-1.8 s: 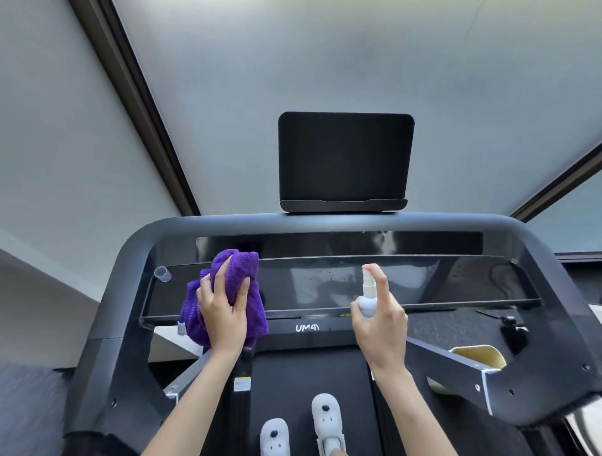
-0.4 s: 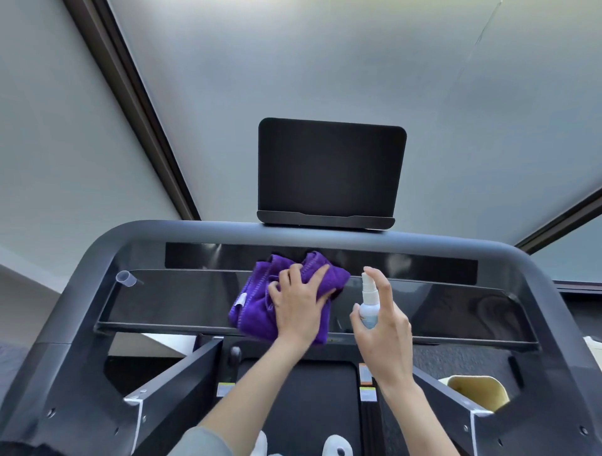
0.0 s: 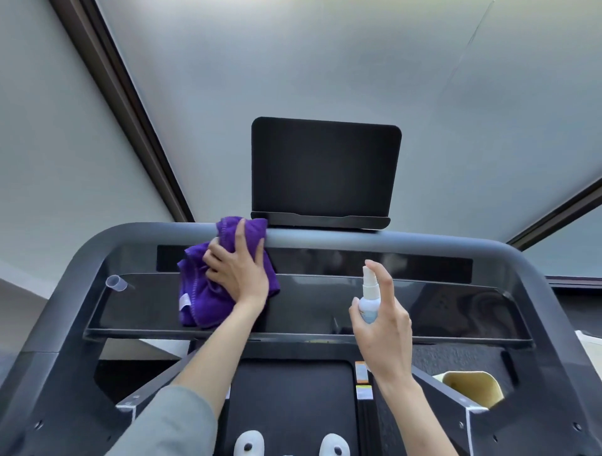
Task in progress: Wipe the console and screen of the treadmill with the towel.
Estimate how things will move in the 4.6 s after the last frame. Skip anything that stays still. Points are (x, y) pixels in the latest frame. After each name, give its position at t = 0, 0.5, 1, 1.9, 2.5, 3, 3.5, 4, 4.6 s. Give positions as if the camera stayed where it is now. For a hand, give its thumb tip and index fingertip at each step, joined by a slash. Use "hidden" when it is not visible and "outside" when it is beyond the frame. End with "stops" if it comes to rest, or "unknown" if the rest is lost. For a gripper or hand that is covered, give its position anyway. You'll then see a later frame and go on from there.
purple towel: (227, 273) (261, 285) (236, 300) (254, 310) (356, 304) (328, 277) (300, 290) (344, 286) (303, 293)
small blue spray bottle with white nozzle: (370, 307) (422, 316) (423, 296) (435, 346) (470, 347) (476, 337) (478, 339) (481, 322) (521, 325)
left hand: (260, 239)/(240, 225) (298, 269)/(284, 247) (275, 283)/(259, 262) (294, 291)/(276, 273) (399, 301)/(388, 279) (371, 255)/(350, 235) (334, 275)/(315, 254) (377, 279)/(369, 257) (340, 278)/(322, 261)
right hand: (355, 301)/(367, 262) (408, 309)/(423, 270) (412, 290)/(426, 255) (417, 335)/(437, 299) (448, 337)/(469, 301) (455, 328)/(475, 294) (456, 330)/(480, 296) (464, 314)/(482, 278) (503, 314)/(533, 287)

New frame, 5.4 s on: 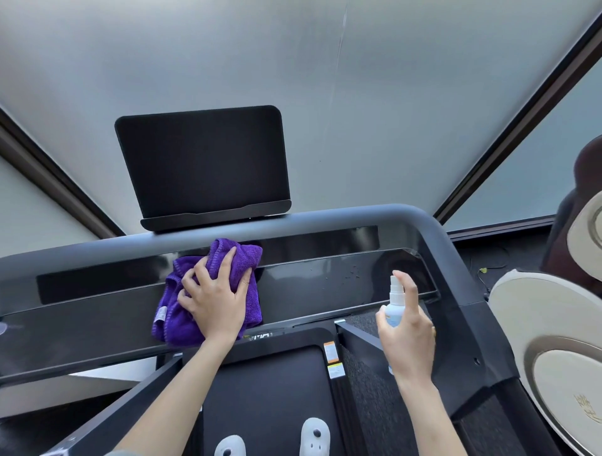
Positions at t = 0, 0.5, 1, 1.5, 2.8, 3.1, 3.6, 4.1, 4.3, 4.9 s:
purple towel: (209, 293) (209, 294) (323, 269) (271, 287) (316, 283) (393, 272) (351, 252) (301, 244) (252, 263) (331, 238)
small blue spray bottle with white nozzle: (395, 314) (412, 312) (404, 308) (401, 297) (449, 300) (469, 311) (461, 301) (441, 292) (433, 293) (422, 276)
left hand: (247, 272)/(228, 256) (247, 273)/(228, 256) (366, 260)/(353, 238) (312, 270)/(295, 253) (352, 267)/(337, 260) (429, 258)/(407, 235) (382, 238)/(374, 217) (329, 234)/(319, 212) (278, 238)/(259, 225) (362, 236)/(359, 215)
right hand: (383, 310)/(397, 272) (399, 306)/(414, 273) (387, 300)/(404, 265) (385, 288)/(403, 255) (430, 290)/(454, 258) (446, 300)/(476, 269) (440, 292)/(467, 260) (421, 285)/(443, 251) (413, 286)/(435, 253) (404, 268)/(425, 234)

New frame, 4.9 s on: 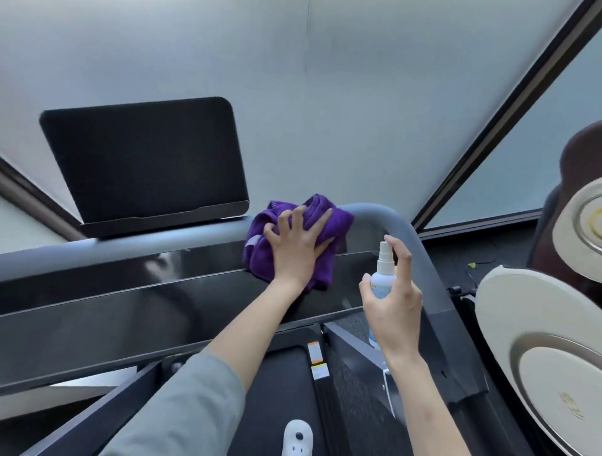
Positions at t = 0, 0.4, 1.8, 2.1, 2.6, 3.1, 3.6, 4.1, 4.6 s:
purple towel: (294, 242) (120, 277) (130, 289) (233, 254) (341, 267) (218, 292) (75, 309) (34, 283) (100, 172)
small blue spray bottle with white nozzle: (382, 285) (286, 274) (258, 305) (316, 294) (406, 306) (303, 290) (196, 222) (187, 202) (221, 186)
left hand: (327, 239)/(324, 216) (151, 259)/(132, 238) (161, 256)/(136, 242) (274, 239)/(256, 218) (384, 263)/(373, 239) (252, 276)/(241, 252) (88, 280)/(79, 263) (20, 254)/(32, 240) (140, 159)/(112, 133)
right hand: (365, 276)/(385, 239) (271, 269)/(277, 225) (247, 297)/(248, 255) (303, 287)/(312, 246) (385, 296)/(407, 260) (290, 284)/(294, 243) (188, 215)/(180, 170) (186, 192)/(185, 146) (216, 181)/(215, 138)

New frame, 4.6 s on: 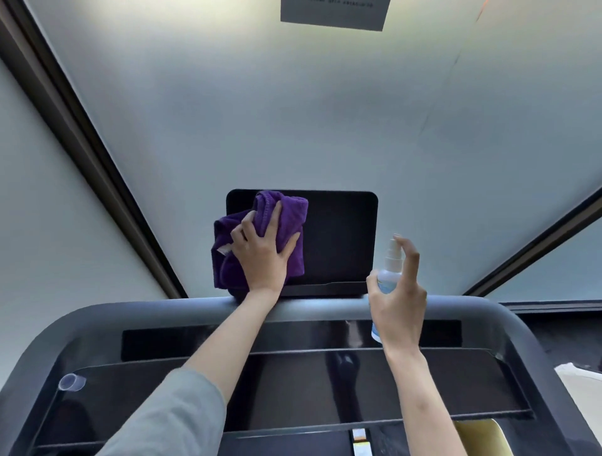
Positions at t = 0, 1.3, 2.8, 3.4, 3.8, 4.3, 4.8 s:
purple towel: (259, 242) (271, 244) (343, 227) (334, 272) (335, 282) (253, 295) (251, 296)
small blue spray bottle with white nozzle: (388, 281) (378, 269) (446, 279) (424, 280) (424, 288) (390, 286) (370, 285)
left hand: (292, 234)/(276, 210) (300, 240)/(291, 218) (377, 215)/(368, 195) (371, 274)/(366, 252) (368, 286)/(362, 263) (289, 291)/(275, 274) (287, 293)/(275, 274)
right hand: (377, 272)/(394, 240) (362, 262)/(378, 227) (426, 271)/(452, 240) (405, 271)/(428, 240) (404, 278)/(429, 246) (374, 277)/(393, 245) (354, 277)/(372, 243)

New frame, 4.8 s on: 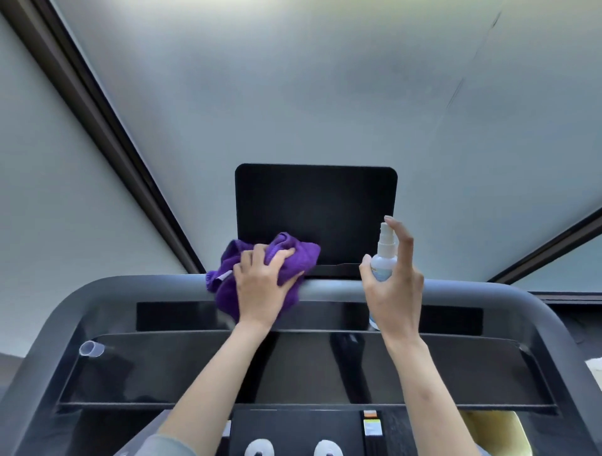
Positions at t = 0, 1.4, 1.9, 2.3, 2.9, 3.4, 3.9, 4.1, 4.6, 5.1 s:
purple towel: (261, 275) (209, 363) (304, 346) (290, 334) (313, 352) (461, 331) (396, 330) (468, 352) (292, 366) (442, 319)
small blue spray bottle with white nozzle: (383, 267) (403, 315) (412, 324) (458, 339) (538, 367) (582, 384) outside (601, 410) (543, 371) outside
left hand: (297, 272)/(285, 253) (254, 345)/(236, 341) (351, 338)/(331, 321) (333, 314)/(310, 299) (357, 339)/(331, 322) (509, 346)/(498, 326) (449, 330)/(429, 308) (522, 372)/(507, 347) (337, 347)/(312, 334) (497, 329)/(482, 305)
right hand: (367, 258)/(387, 223) (384, 301)/(405, 268) (389, 310)/(413, 276) (434, 321)/(465, 292) (510, 346)/(550, 319) (550, 359)/(601, 334) (571, 378)/outside (565, 382)/outside (514, 349)/(553, 322) outside

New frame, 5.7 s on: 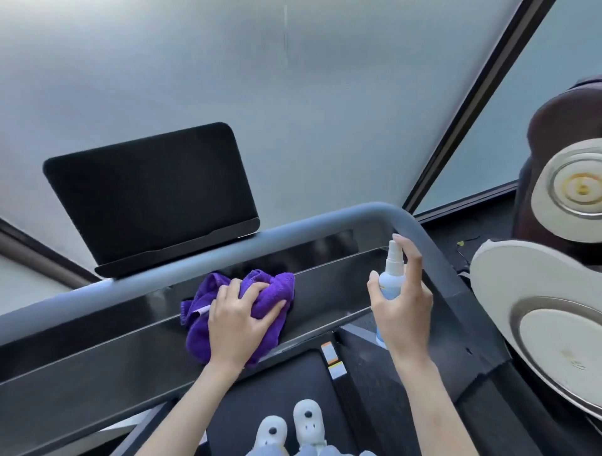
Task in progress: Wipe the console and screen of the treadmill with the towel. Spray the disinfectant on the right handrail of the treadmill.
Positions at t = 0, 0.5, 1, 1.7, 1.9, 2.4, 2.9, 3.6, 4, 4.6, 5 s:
purple towel: (238, 316) (324, 251) (313, 273) (319, 263) (351, 238) (357, 238) (410, 276) (446, 312) (448, 325) (458, 339) (469, 354)
small blue spray bottle with white nozzle: (390, 285) (424, 341) (462, 275) (505, 334) (512, 344) (498, 310) (537, 344) (593, 408) outside outside outside
left hand: (280, 300)/(265, 292) (371, 251)/(359, 237) (358, 268)/(342, 256) (361, 250)/(343, 237) (396, 228)/(377, 218) (396, 236)/(383, 220) (465, 284)/(449, 271) (519, 329)/(492, 311) (509, 343)/(488, 312) (518, 354)/(502, 325) (531, 370)/(514, 338)
right hand: (374, 275)/(392, 241) (409, 323)/(440, 291) (453, 270)/(475, 235) (490, 322)/(530, 292) (494, 328)/(535, 299) (481, 299)/(520, 267) (519, 325)/(569, 300) (569, 381)/outside outside outside outside

